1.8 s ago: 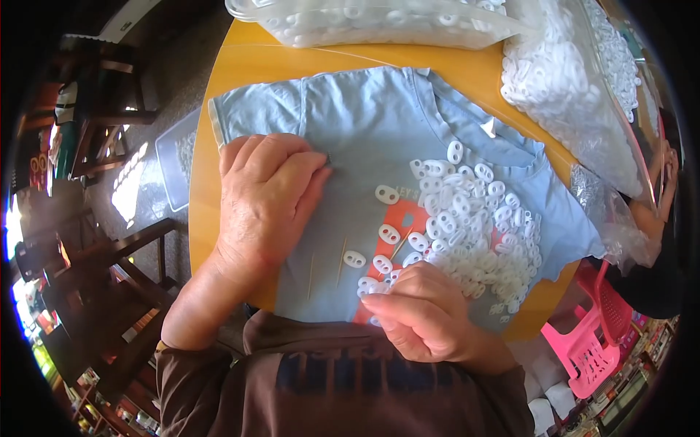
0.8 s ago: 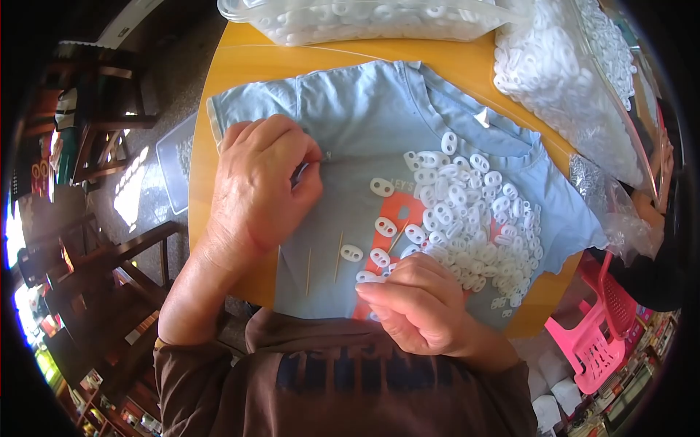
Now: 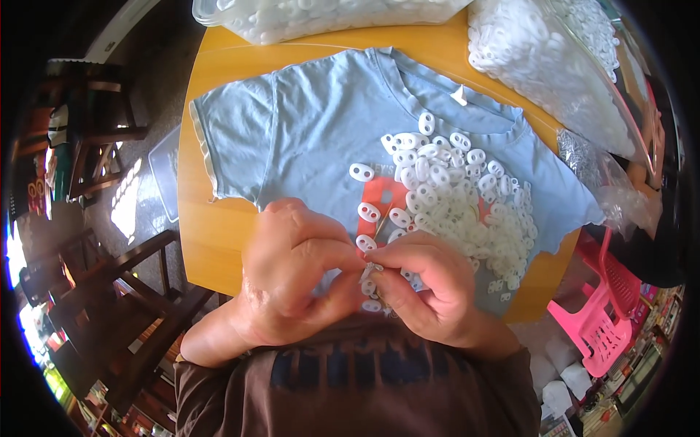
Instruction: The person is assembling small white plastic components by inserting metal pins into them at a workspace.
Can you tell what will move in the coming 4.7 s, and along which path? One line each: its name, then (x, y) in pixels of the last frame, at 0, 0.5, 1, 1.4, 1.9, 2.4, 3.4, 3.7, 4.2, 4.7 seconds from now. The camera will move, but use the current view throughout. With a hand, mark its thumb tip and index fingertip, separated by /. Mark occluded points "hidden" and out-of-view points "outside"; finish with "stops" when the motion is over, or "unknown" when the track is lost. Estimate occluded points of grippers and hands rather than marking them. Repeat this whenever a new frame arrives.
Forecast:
small tangled metal springs: (369, 264) (374, 268) (370, 268) (372, 267) (365, 268) (362, 292) (361, 280) (356, 269) (365, 274) (368, 283)
left hand: (343, 266)/(351, 256) (347, 275)/(352, 267) (351, 274)/(351, 265) (351, 272)/(351, 263) (356, 274)/(353, 269) (348, 286)/(346, 282) (346, 273)/(349, 289) (344, 277)/(341, 273) (346, 277)/(344, 272) (349, 284)/(347, 280)
right hand: (373, 271)/(376, 253) (377, 275)/(377, 266) (375, 272)/(374, 252) (378, 271)/(374, 246) (373, 277)/(362, 259) (367, 291)/(366, 283) (367, 290)/(369, 282) (366, 287)/(371, 266) (367, 277)/(369, 266) (370, 282)/(375, 274)

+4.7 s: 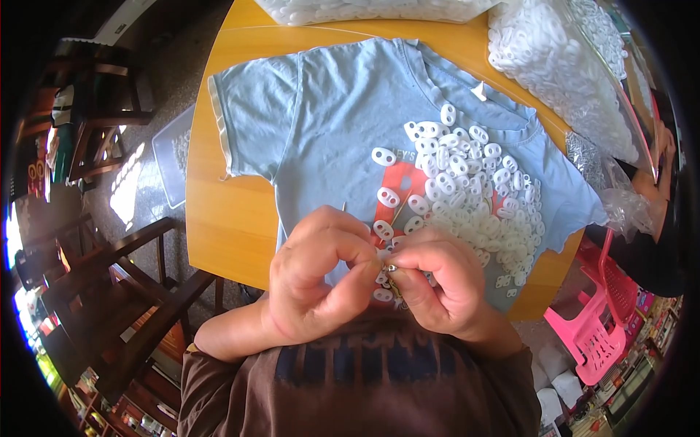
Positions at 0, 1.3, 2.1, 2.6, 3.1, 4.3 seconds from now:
left hand: (367, 269)/(367, 263) (376, 275)/(373, 269) (297, 209)/(303, 194) (256, 355)/(239, 347) (286, 423)/(274, 407) outside
right hand: (389, 266)/(397, 257) (392, 265)/(398, 258) (462, 277)/(455, 259) (477, 276)/(467, 259) (516, 331)/(498, 319) (629, 164)/(627, 157)

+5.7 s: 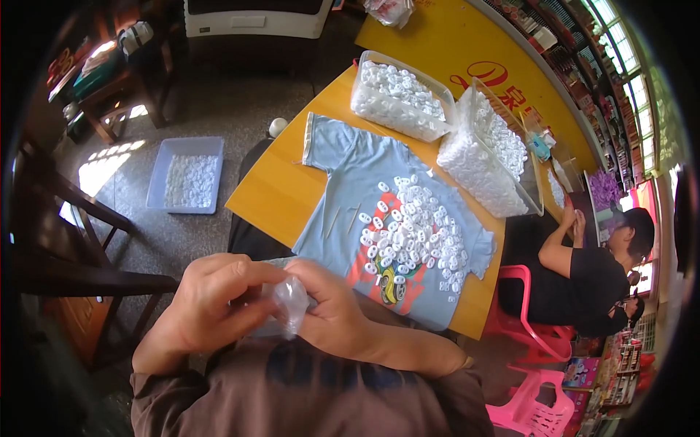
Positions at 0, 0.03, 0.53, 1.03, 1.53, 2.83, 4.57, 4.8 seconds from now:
clear plastic bag of metal springs: (287, 304) (280, 305) (252, 263) (249, 240) (230, 248) (249, 244) (317, 236) (312, 238)
left hand: (274, 309)/(279, 271) (271, 304)/(277, 272) (187, 243)/(175, 198) (258, 287)/(252, 282) (255, 280)/(263, 274) (274, 266)/(279, 266) (367, 163)/(370, 164) (361, 160)/(367, 157)
right hand: (271, 314)/(273, 292) (271, 313)/(272, 290) (303, 277)/(291, 258) (275, 244)/(272, 245) (262, 265)/(261, 256) (280, 240)/(276, 238) (373, 205)/(366, 204) (366, 211)/(359, 208)

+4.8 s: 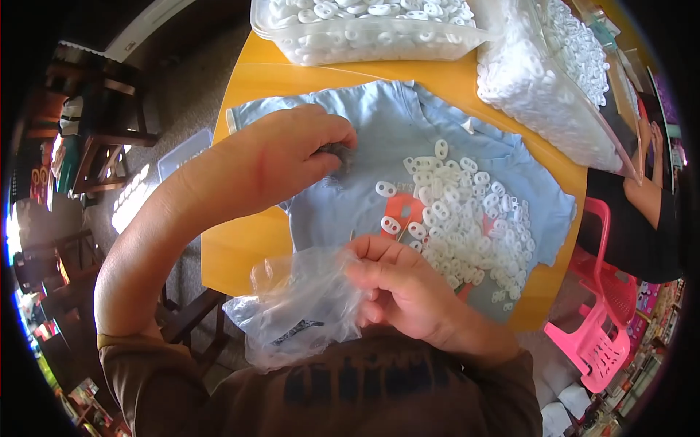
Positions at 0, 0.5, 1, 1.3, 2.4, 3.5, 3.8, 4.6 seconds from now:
clear plastic bag of metal springs: (297, 308) (300, 307) (298, 307) (298, 308) (301, 343) (263, 383) (519, 284) (593, 195)
left hand: (328, 163)/(341, 144) (313, 159)/(339, 126) (300, 203)/(333, 164) (309, 218)/(340, 182) (297, 355)/(301, 300) outside/(253, 406) outside/(473, 422) (303, 311)/(313, 305)
right hand: (352, 269)/(344, 260) (347, 277)/(335, 271) (342, 278)/(332, 274) (343, 279)/(331, 273) (326, 337)/(312, 315) (302, 401)/(279, 363) (488, 336)/(494, 328) (601, 217)/(618, 209)

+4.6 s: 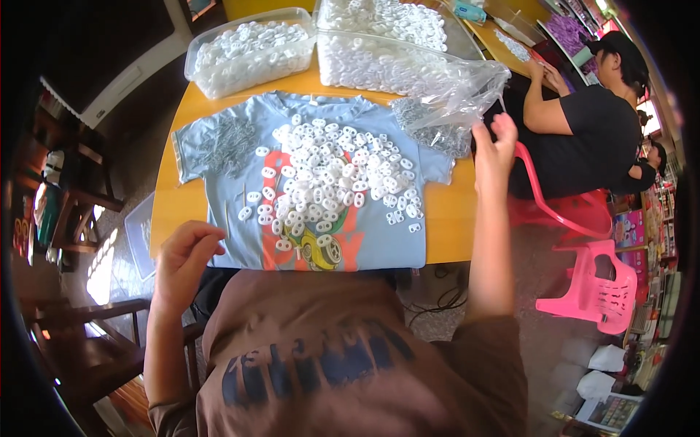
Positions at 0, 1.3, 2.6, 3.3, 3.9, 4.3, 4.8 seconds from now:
small white plastic insert: hidden hidden (269, 202) (263, 197) (257, 193) (258, 193) (242, 170)
single small metal spring: hidden hidden hidden (267, 141) (267, 143) (261, 150) (252, 160)
left hand: (213, 239)/(221, 236) (275, 230)/(284, 202) (260, 214)/(258, 198) (258, 217)/(264, 187) (256, 204)/(251, 184) (256, 204)/(252, 184) (238, 178)/(240, 164)
right hand: (477, 122)/(498, 113) (328, 135)/(327, 122) (311, 134)/(306, 122) (274, 141)/(275, 135) (277, 145)/(274, 136) (276, 145)/(275, 139) (267, 156)/(260, 144)

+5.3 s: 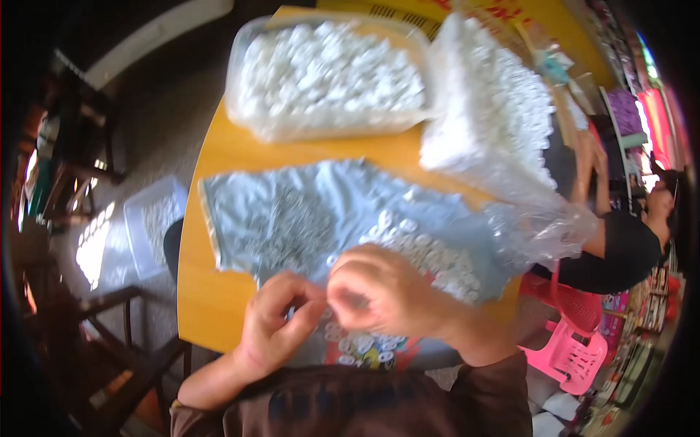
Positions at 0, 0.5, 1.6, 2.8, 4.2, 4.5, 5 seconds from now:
small white plastic insert: hidden hidden (331, 310) (326, 313) (293, 325) (297, 321) (314, 318)
single small metal spring: hidden hidden (338, 308) (335, 312) (302, 326) (306, 322) (321, 318)
white oval two-hole plastic shell: (335, 262) (335, 262) (335, 262) (335, 262) (336, 265) (334, 274) (324, 318)
left hand: (316, 305)/(314, 302) (303, 309)/(307, 310) (322, 318)/(325, 305) (313, 318)/(315, 307) (283, 328)/(284, 318) (288, 324)/(289, 313) (301, 322)/(305, 309)
right hand: (338, 295)/(344, 291) (324, 320)/(319, 314) (349, 310)/(344, 311) (340, 320)/(341, 304) (346, 269)/(346, 262) (344, 279)/(343, 274) (334, 312)/(312, 301)

